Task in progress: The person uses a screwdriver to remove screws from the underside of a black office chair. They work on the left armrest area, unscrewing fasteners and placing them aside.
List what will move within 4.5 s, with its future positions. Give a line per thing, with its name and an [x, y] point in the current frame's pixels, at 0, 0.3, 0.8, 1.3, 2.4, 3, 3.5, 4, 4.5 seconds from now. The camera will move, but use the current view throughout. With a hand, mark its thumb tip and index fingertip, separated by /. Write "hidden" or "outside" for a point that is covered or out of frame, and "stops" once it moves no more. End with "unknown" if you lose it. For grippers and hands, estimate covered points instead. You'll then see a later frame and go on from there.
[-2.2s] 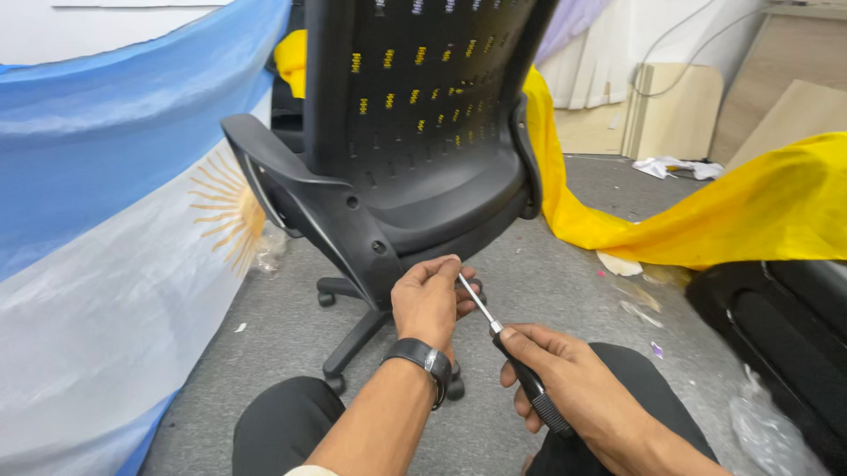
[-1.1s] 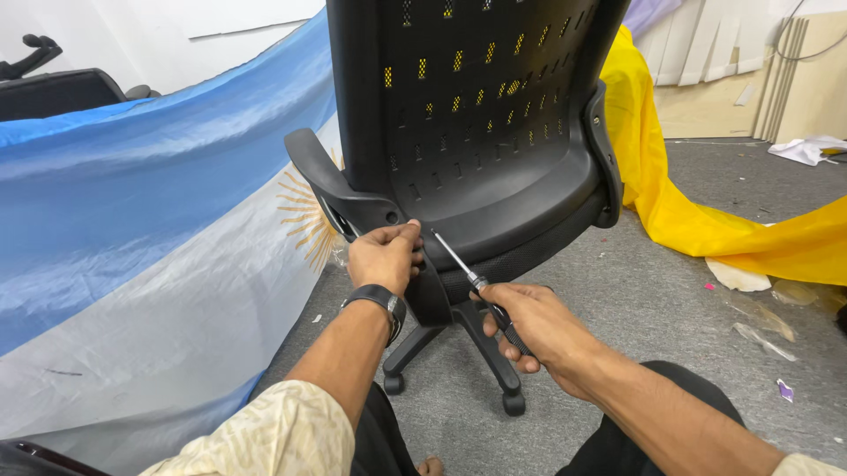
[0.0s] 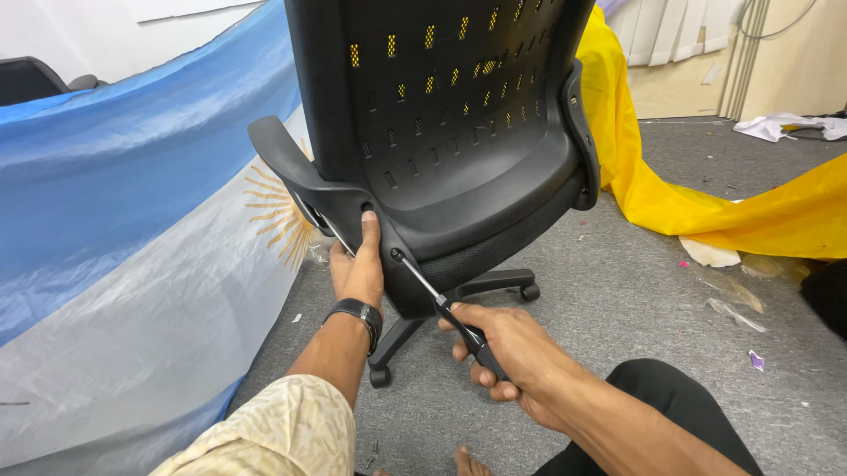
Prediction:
black-handled screwdriver: [458, 321] [454, 319] [450, 320] [454, 321] [462, 309] [467, 325] [470, 320] [469, 320] [462, 294]
left hand: [371, 214]/[353, 232] [370, 219]/[357, 233] [371, 220]/[362, 234] [375, 220]/[370, 236] [383, 220]/[358, 244] [385, 220]/[372, 244] [382, 220]/[378, 246] [384, 221]/[372, 249] [386, 221]/[370, 252]
right hand: [459, 308]/[446, 335] [458, 304]/[442, 332] [454, 307]/[438, 334] [457, 305]/[444, 334] [470, 314]/[470, 341] [472, 306]/[446, 334] [474, 309]/[443, 323] [472, 303]/[441, 324] [467, 305]/[483, 310]

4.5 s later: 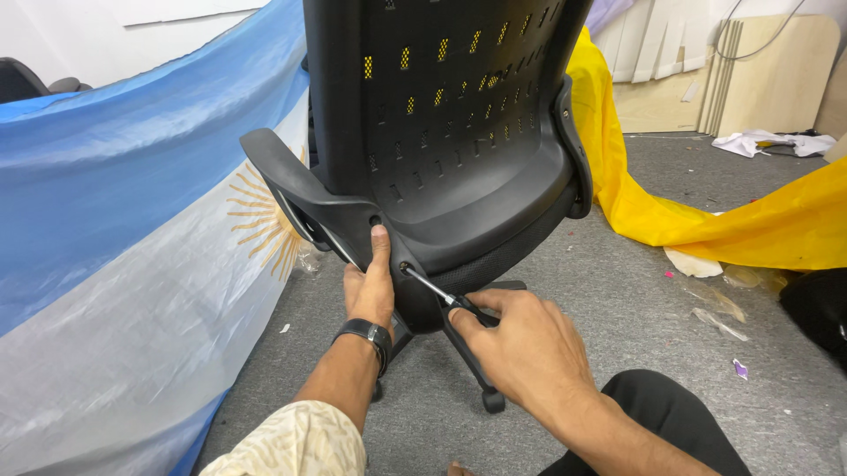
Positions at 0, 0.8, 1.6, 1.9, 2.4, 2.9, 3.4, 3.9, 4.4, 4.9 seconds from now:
black-handled screwdriver: [458, 304] [461, 305] [465, 316] [473, 326] [475, 335] [484, 319] [482, 330] [484, 321] [472, 310] [480, 327]
right hand: [463, 315]/[479, 320] [470, 318]/[483, 317] [463, 339]/[483, 323] [488, 311]/[464, 330] [477, 320]/[463, 351] [496, 304]/[460, 334] [481, 315]/[470, 345] [491, 298]/[471, 340] [465, 330]/[488, 319] [471, 308]/[470, 340]

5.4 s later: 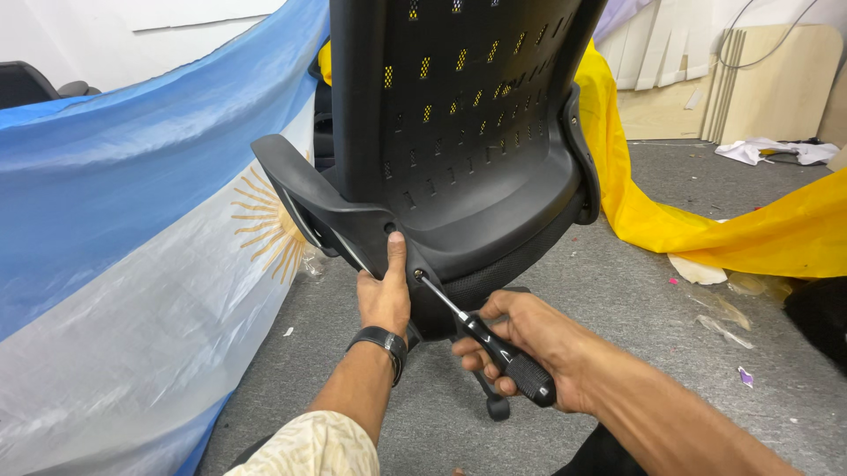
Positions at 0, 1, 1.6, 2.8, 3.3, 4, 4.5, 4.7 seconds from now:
black-handled screwdriver: [484, 337] [487, 334] [479, 316] [490, 336] [493, 335] [494, 336] [493, 342] [491, 342]
right hand: [483, 307]/[462, 354] [495, 309]/[466, 343] [471, 330]/[494, 321] [490, 310]/[471, 345] [486, 318]/[481, 346] [504, 308]/[477, 351] [486, 322]/[481, 351] [493, 320]/[469, 354]

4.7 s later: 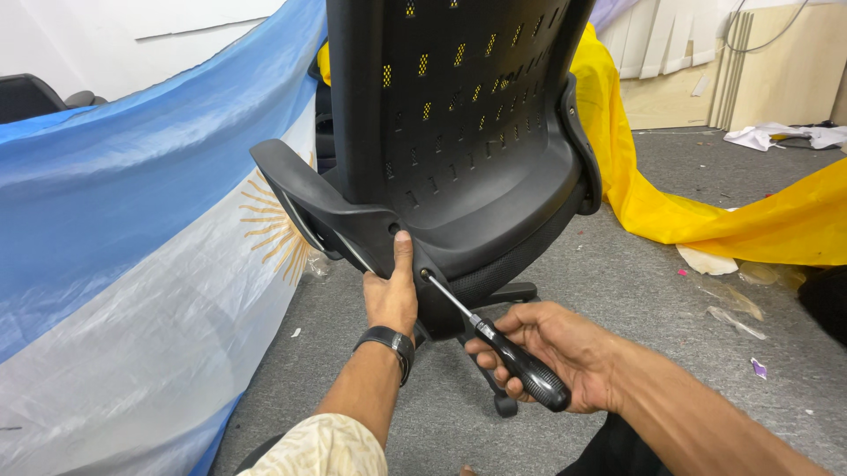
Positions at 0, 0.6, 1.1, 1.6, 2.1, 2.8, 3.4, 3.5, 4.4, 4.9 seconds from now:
black-handled screwdriver: [496, 340] [487, 346] [493, 347] [507, 325] [505, 327] stops
right hand: [498, 317]/[475, 352] [488, 328]/[472, 349] [470, 344]/[475, 353] [507, 304]/[490, 317] [506, 309]/[490, 336] [510, 310]/[490, 344] [510, 308]/[489, 350] [502, 310]/[488, 346] [497, 316]/[500, 332] [507, 319]/[491, 348]

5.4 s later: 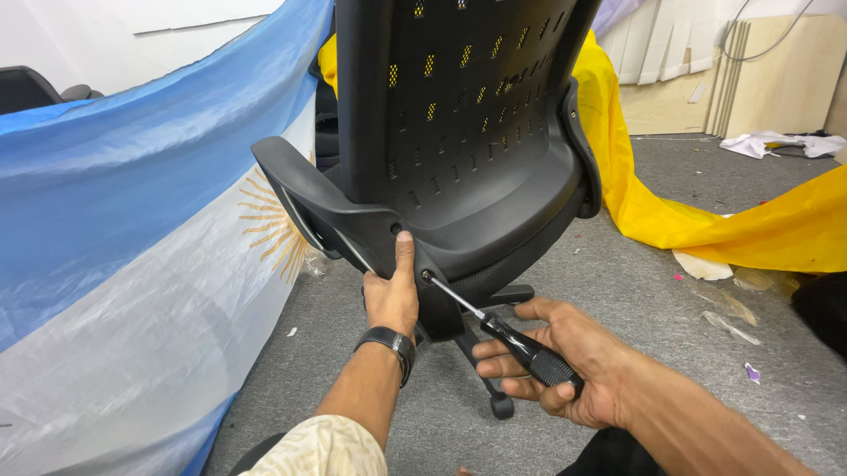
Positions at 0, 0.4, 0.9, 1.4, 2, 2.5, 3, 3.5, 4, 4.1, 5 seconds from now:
black-handled screwdriver: [504, 335] [508, 331] [503, 332] [493, 326] [479, 335] [484, 317] [476, 320] [480, 320] [477, 313] [479, 314] [474, 320]
left hand: [407, 235]/[383, 267] [406, 235]/[389, 267] [405, 235]/[389, 265] [403, 231]/[385, 260] [398, 233]/[377, 264] [395, 230]/[378, 258] [393, 229]/[370, 256] [396, 228]/[372, 253] [393, 225]/[372, 252] [394, 226]/[378, 250] [390, 227]/[369, 255]
right hand: [516, 314]/[485, 355] [499, 318]/[513, 341] [510, 318]/[512, 342] [506, 314]/[486, 343] [486, 319]/[459, 347] [498, 305]/[485, 328] [489, 311]/[474, 345] [494, 302]/[475, 336] [493, 295]/[472, 330] [487, 303]/[468, 330] [473, 317]/[475, 329]

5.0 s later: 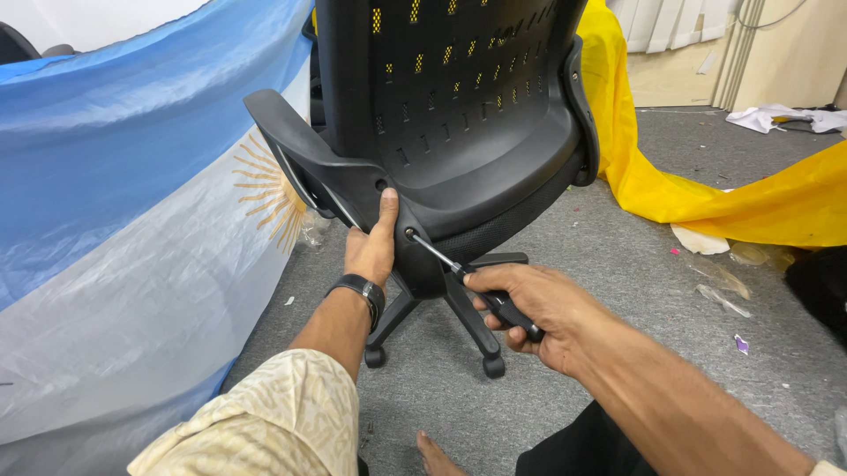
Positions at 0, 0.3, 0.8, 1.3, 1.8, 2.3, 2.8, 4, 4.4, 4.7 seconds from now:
left hand: [393, 190]/[371, 221] [396, 192]/[368, 226] [398, 192]/[372, 225] [399, 191]/[371, 225] [401, 192]/[377, 223] [401, 192]/[374, 222] [398, 193]/[376, 221] [398, 204]/[386, 214] stops
right hand: [475, 281]/[477, 293] [492, 262]/[470, 304] [482, 277]/[484, 291] [487, 279]/[464, 301] [497, 266]/[471, 306] [477, 279]/[475, 306] [477, 284]/[475, 305] [467, 283]/[471, 302] [482, 283]/[460, 306] [475, 279]/[473, 311]

